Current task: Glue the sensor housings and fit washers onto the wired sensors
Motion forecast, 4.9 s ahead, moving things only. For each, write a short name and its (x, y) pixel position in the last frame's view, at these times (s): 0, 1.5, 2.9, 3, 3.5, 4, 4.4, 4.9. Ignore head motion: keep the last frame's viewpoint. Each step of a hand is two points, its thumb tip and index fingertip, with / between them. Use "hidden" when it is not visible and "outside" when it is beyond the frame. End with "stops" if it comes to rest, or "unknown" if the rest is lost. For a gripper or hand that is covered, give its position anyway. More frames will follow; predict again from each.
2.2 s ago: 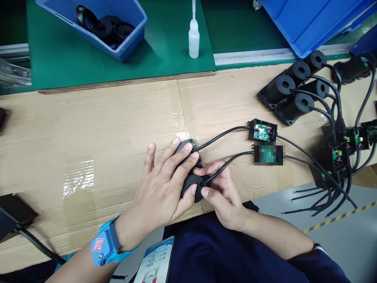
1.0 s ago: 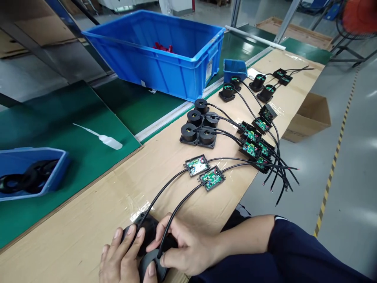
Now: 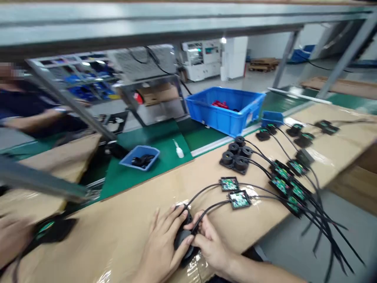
black wired sensor with washer cap: (185, 244) (198, 273) outside outside outside (183, 246) stops
left hand: (187, 234)/(188, 214) outside/(188, 252) outside/(185, 245) outside/(187, 247) outside/(189, 247) (190, 258)/(190, 254) (182, 226)/(171, 204) (179, 218)/(178, 194)
right hand: (188, 241)/(194, 226) outside/(198, 246) outside/(191, 268) outside/(195, 275) outside/(197, 274) outside/(201, 259) (189, 214)/(180, 208) (186, 222)/(183, 209)

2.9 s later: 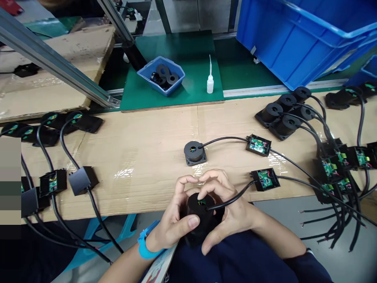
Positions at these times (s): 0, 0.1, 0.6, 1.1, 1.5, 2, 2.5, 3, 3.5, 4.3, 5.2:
black wired sensor with washer cap: (201, 214) (200, 214) (201, 214) (194, 179) (193, 178) (193, 178) (193, 179) (220, 147) (238, 118) (272, 107) (268, 109)
black wired sensor with washer cap: (194, 153) (194, 153) (194, 153) (194, 153) (193, 150) (198, 151) (190, 153) (228, 131) (246, 107) (281, 95) (280, 98)
left hand: (199, 217)/(198, 181) (200, 219)/(200, 183) (197, 215)/(202, 183) (199, 190)/(200, 188) (197, 163)/(190, 138) (197, 155)/(199, 131) (191, 190)/(184, 147) (216, 161)/(225, 124) (237, 132)/(244, 98) (254, 122)/(258, 89) (263, 118)/(270, 106)
right hand: (201, 264)/(201, 201) (200, 260)/(203, 206) (193, 260)/(206, 208) (218, 219)/(211, 197) (207, 155)/(199, 146) (202, 161)/(202, 148) (256, 183)/(261, 143) (278, 190)/(289, 176) (282, 185)/(300, 169) outside (268, 128)/(278, 104)

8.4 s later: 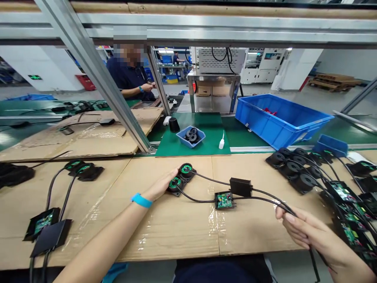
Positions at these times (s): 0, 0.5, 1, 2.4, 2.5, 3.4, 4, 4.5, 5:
black wired sensor with open circuit box: (175, 186) (204, 198) (211, 202) (210, 205) stops
black wired sensor with plain black box: (187, 172) (207, 179) (209, 185) stops
white glue bottle with long nozzle: (221, 143) (221, 143) (221, 143) (223, 141) (224, 141) (252, 167) (257, 157) (266, 155) (276, 153)
black notched washer: hidden hidden hidden (180, 159) (177, 169) (176, 191) (172, 192) stops
black notched washer: hidden hidden hidden (192, 152) (189, 165) (178, 164) stops
left hand: (178, 169)/(185, 165) (199, 180)/(202, 172) (212, 181)/(215, 175) (192, 148)/(189, 150) (190, 159)/(187, 161) (183, 198)/(183, 185) unknown
right hand: (284, 211)/(276, 217) (277, 207)/(277, 186) (254, 195)/(253, 178) (219, 145)/(222, 144) (219, 145)/(221, 144) (244, 174)/(241, 169) (251, 159)/(246, 159) unknown

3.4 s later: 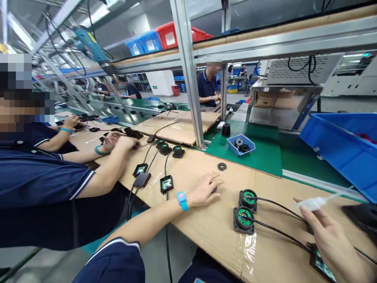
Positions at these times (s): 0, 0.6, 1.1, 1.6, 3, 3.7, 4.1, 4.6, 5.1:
white glue bottle with long nozzle: (313, 204) (341, 196) (354, 199) (368, 203) (302, 193) (294, 189) (290, 196) (281, 201) (279, 201)
right hand: (299, 208)/(294, 200) (315, 193)/(307, 191) unknown

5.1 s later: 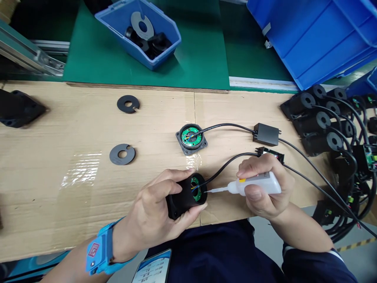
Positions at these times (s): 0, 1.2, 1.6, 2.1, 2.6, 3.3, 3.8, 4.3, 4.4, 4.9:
black wired sensor with open circuit box: (188, 194) (188, 194) (188, 195) (190, 192) (204, 188) (205, 190) (205, 194) stops
black wired sensor with plain black box: (191, 138) (191, 138) (191, 138) (191, 138) (191, 138) (191, 138) (191, 138) (186, 156) (186, 161) (186, 165)
white glue bottle with long nozzle: (257, 184) (256, 183) (255, 184) (275, 179) (256, 168) (252, 168) (284, 149) (272, 118) (263, 121) (251, 131)
left hand: (199, 203)/(183, 191) (199, 202)/(181, 187) (197, 206)/(178, 183) (201, 207)/(191, 167) (204, 206)/(201, 163) (205, 206)/(201, 166) (197, 189)/(182, 150) (198, 160)/(187, 141) (197, 163)/(189, 144) (197, 170)/(192, 141)
right hand: (244, 190)/(238, 175) (243, 187)/(236, 175) (243, 188)/(238, 174) (277, 171)/(254, 167) (236, 165)/(240, 171) (232, 166)/(237, 171) (280, 126)/(257, 146) (267, 110)/(252, 130) (259, 116)/(249, 132) (241, 129)/(240, 139)

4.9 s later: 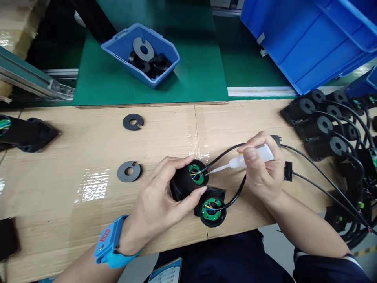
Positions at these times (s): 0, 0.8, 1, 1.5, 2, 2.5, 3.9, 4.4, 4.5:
black wired sensor with plain black box: (190, 178) (193, 179) (198, 177) (204, 177) (207, 177) (199, 173) stops
white glue bottle with long nozzle: (252, 157) (264, 157) (260, 152) (246, 163) (251, 158) (255, 112) (208, 85) stops
black notched washer: (129, 171) (129, 171) (129, 171) (129, 171) (129, 171) (129, 171) (210, 189) (204, 195) (204, 203)
left hand: (202, 186)/(195, 158) (205, 191)/(200, 160) (207, 191)/(206, 161) (210, 192)/(209, 161) (207, 192)/(207, 159) (148, 173)/(142, 150) (213, 209)/(205, 179) (208, 214)/(198, 182) (207, 222)/(206, 189)
right hand: (243, 149)/(242, 155) (260, 149)/(250, 154) (255, 142)/(246, 151) (223, 166)/(235, 165) (233, 154)/(239, 159) (253, 109)/(244, 104) (233, 197)/(235, 195) (237, 214)/(243, 212) (237, 213)/(243, 211)

